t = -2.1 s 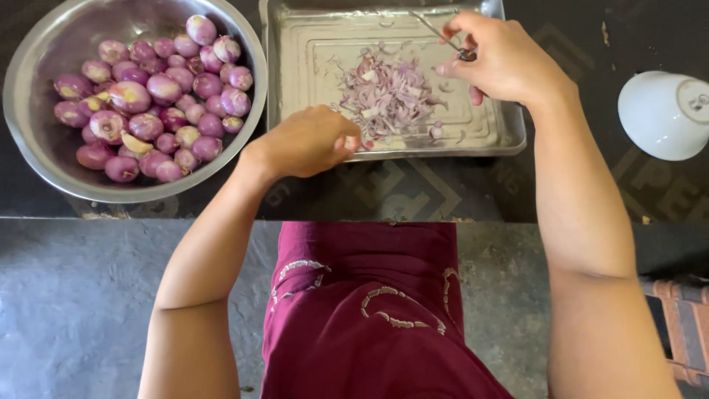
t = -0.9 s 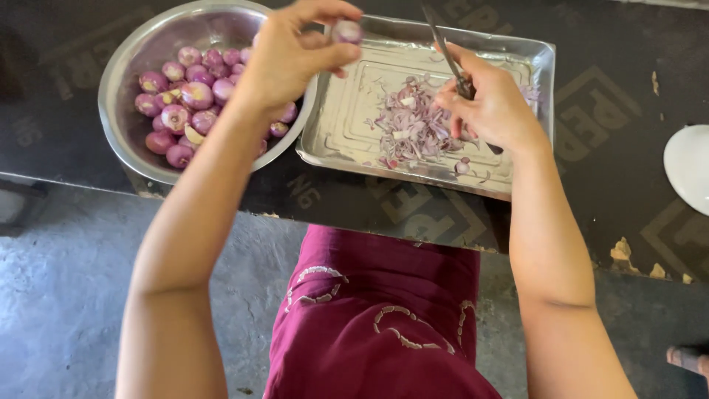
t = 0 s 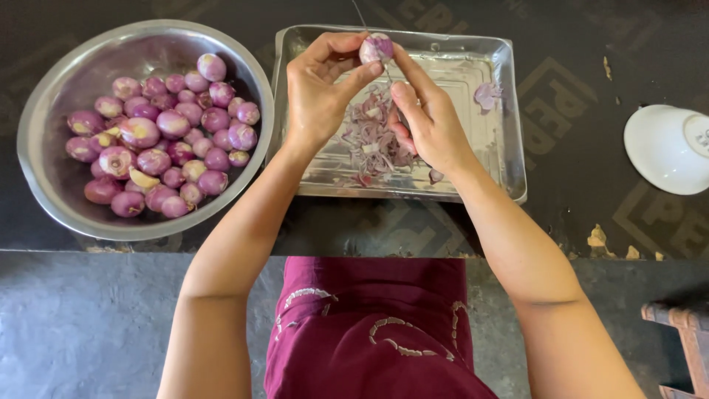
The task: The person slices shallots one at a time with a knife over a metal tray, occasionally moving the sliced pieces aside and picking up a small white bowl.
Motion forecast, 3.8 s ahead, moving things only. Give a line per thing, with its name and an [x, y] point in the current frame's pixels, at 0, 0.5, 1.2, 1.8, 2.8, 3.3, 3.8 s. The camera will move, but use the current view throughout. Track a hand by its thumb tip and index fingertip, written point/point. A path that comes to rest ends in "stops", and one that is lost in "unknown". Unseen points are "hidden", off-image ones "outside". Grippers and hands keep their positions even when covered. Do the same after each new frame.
small kitchen knife: [384, 69] [387, 79] [397, 89] [376, 82] [380, 82] [388, 72] [386, 74]
peeled purple shallot: [376, 50] [378, 59] [373, 62] [359, 78] [359, 87] [368, 101] [365, 96]
left hand: [376, 68]/[366, 42] [374, 70]/[376, 54] [371, 73]/[373, 48] [368, 83]/[361, 72] [377, 85]/[370, 78] [394, 114]/[390, 101] [390, 103]/[385, 90]
right hand: [394, 87]/[389, 45] [390, 81]/[387, 51] [401, 69]/[373, 53] [389, 86]/[387, 57] [391, 84]/[389, 79] [393, 79]/[399, 80] [395, 76]/[400, 78]

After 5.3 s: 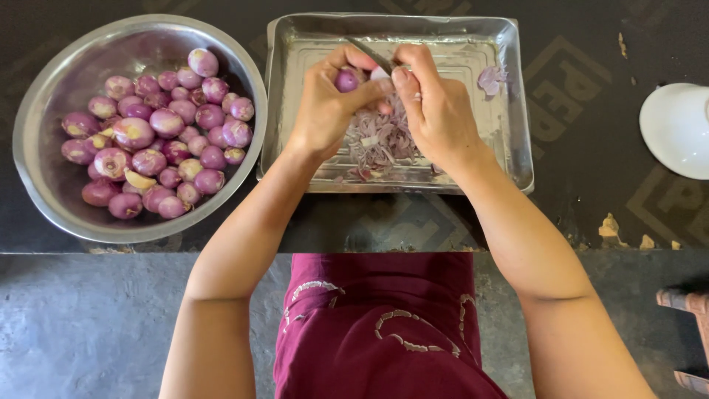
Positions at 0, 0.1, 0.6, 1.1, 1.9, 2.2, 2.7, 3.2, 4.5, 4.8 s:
peeled purple shallot: [359, 79] [379, 98] [367, 83] [358, 81] [376, 90] [368, 86] [377, 93] [361, 74] [371, 92] [365, 83]
left hand: [384, 83]/[376, 71] [404, 107]/[398, 92] [392, 87]/[386, 73] [387, 83]/[374, 69] [402, 98]/[397, 83] [394, 90]/[385, 76] [403, 99]/[398, 85] [383, 77]/[377, 65] [400, 100]/[394, 88] [394, 89]/[387, 77]
right hand: [398, 74]/[399, 61] [404, 68]/[404, 72] [405, 68]/[403, 70] [396, 76]/[395, 55] [409, 61]/[410, 67] [400, 71]/[400, 58] [409, 62]/[413, 71] [401, 68]/[397, 58] [400, 62]/[399, 67] [401, 67]/[396, 67]

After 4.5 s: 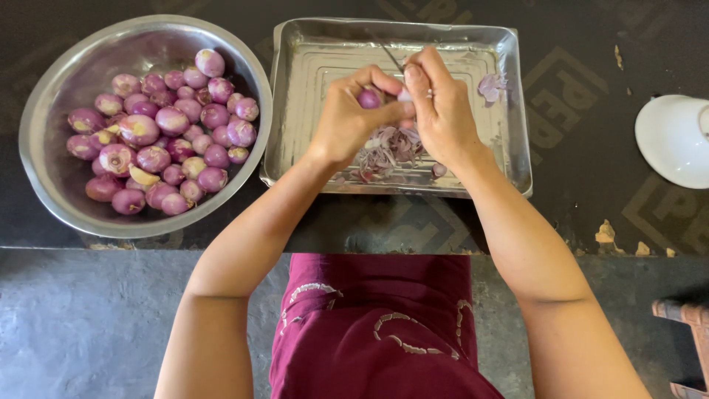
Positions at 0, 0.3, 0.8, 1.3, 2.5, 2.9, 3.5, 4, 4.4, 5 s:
small kitchen knife: [402, 72] [401, 71] [403, 72] [400, 71] [408, 67] [394, 70] [457, 74] [538, 56] [566, 79] [605, 111]
peeled purple shallot: [379, 99] [373, 89] [377, 93] [368, 86] [377, 88] [363, 82] [313, 77] [321, 139] [327, 145] [322, 140]
small white bowl: [677, 141] [677, 141] [677, 141] [677, 141] [677, 141] [677, 141] [677, 141] [677, 141] [669, 120] [585, 100]
left hand: [408, 106]/[402, 95] [401, 96]/[395, 84] [403, 105]/[403, 94] [398, 89]/[391, 80] [405, 94]/[402, 86] [393, 82]/[387, 75] [344, 72]/[339, 57] [341, 123]/[338, 114] [345, 131]/[342, 120] [324, 130]/[322, 122]
right hand: [408, 70]/[407, 75] [409, 75]/[403, 75] [408, 72]/[406, 80] [409, 72]/[406, 67] [417, 67]/[411, 78] [402, 72]/[401, 66] [423, 50]/[428, 32] [507, 67]/[520, 48] [705, 118]/[708, 118] [582, 97]/[602, 74]

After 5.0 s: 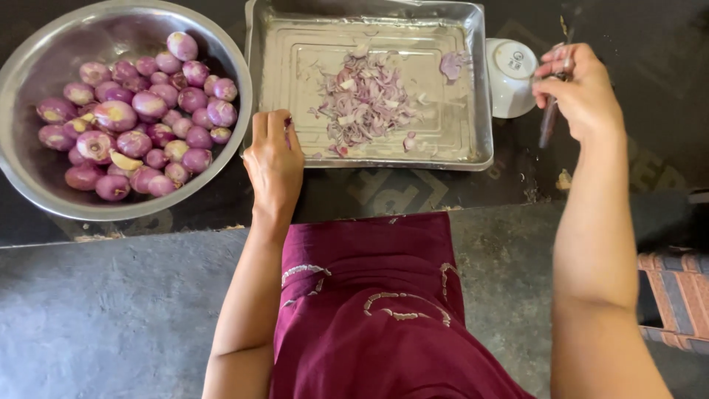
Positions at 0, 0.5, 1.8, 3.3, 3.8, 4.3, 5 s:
small kitchen knife: [557, 89] [459, 51] [349, 72] [517, 69] [542, 64] [560, 55] [557, 65]
peeled purple shallot: [289, 133] [298, 131] [322, 134] [335, 102] [332, 107] [333, 107] [338, 112]
left hand: [290, 123]/[287, 116] [309, 118]/[303, 109] [360, 137]/[350, 138] [352, 94]/[343, 92] [349, 102]/[339, 99] [354, 104]/[342, 104] [356, 108]/[345, 107]
right hand: [536, 76]/[553, 53] [469, 66]/[460, 43] [415, 28]/[415, 35] [536, 72]/[538, 55] [547, 85]/[545, 69] [559, 76]/[556, 58] [553, 74]/[550, 61]

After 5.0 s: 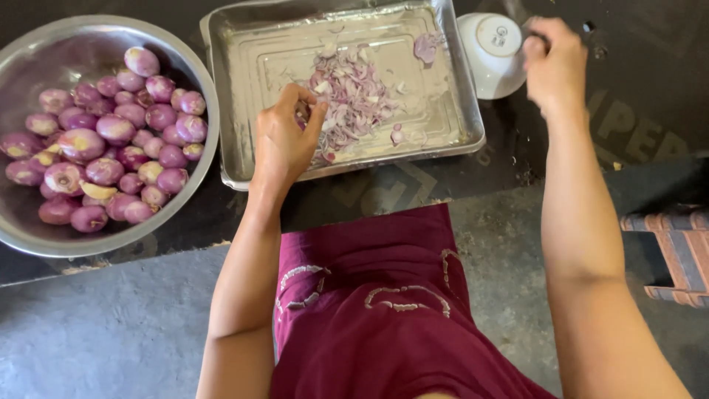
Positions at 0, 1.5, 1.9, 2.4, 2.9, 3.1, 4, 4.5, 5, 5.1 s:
small kitchen knife: [532, 33] [496, 33] outside [306, 32] [306, 36] [315, 26] [315, 23] [311, 31] stops
peeled purple shallot: [304, 113] [293, 40] [288, 42] [277, 43] [284, 39] [299, 52] [291, 46] [300, 33] [301, 34] [300, 45]
left hand: [322, 107]/[310, 107] [315, 39]/[310, 25] [290, 23]/[291, 7] [294, 29]/[290, 20] [299, 36]/[291, 31] [316, 46]/[309, 37] [315, 37]/[310, 33] [310, 37]/[302, 33] [307, 36]/[299, 34] [315, 41]/[307, 39]
right hand: [529, 44]/[525, 30] [506, 39]/[509, 21] [345, 26]/outside [321, 45]/[309, 11] [319, 43]/[311, 12] [322, 34]/[324, 20] [324, 26]/[327, 24] [321, 34]/[320, 25] [318, 36]/[315, 20] [321, 33]/[323, 27]

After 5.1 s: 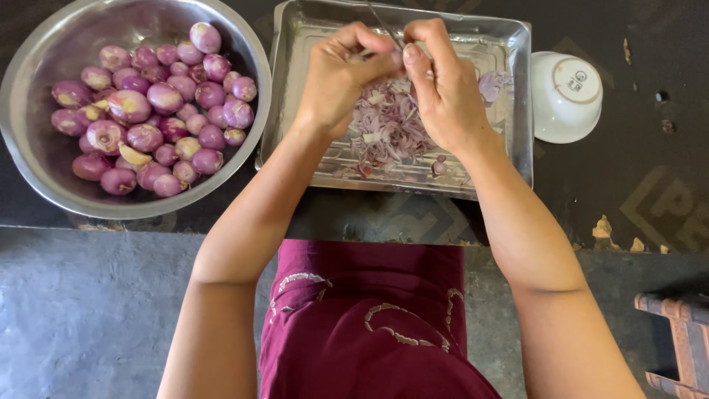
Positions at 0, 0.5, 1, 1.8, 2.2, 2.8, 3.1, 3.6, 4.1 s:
small kitchen knife: [397, 43] [394, 42] [435, 42] [395, 42] [410, 30] [406, 35] [403, 38] [394, 38] [393, 43]
peeled purple shallot: [379, 55] [379, 51] [367, 54] [376, 16] [399, 51] [402, 56] [398, 54] [388, 49] [382, 34]
left hand: [395, 55]/[389, 51] [390, 50]/[384, 46] [364, 43]/[365, 4] [376, 27]/[374, 9] [400, 56]/[394, 42] [399, 60]/[390, 47] [396, 56]/[384, 42] [393, 57]/[378, 42] [389, 52]/[375, 37]
right hand: [409, 49]/[410, 43] [403, 49]/[403, 37] [441, 12]/[426, 9] [400, 49]/[398, 3] [412, 42]/[405, 6] [410, 43]/[402, 9] [408, 47]/[400, 13] [406, 51]/[397, 15] [404, 52]/[397, 11]

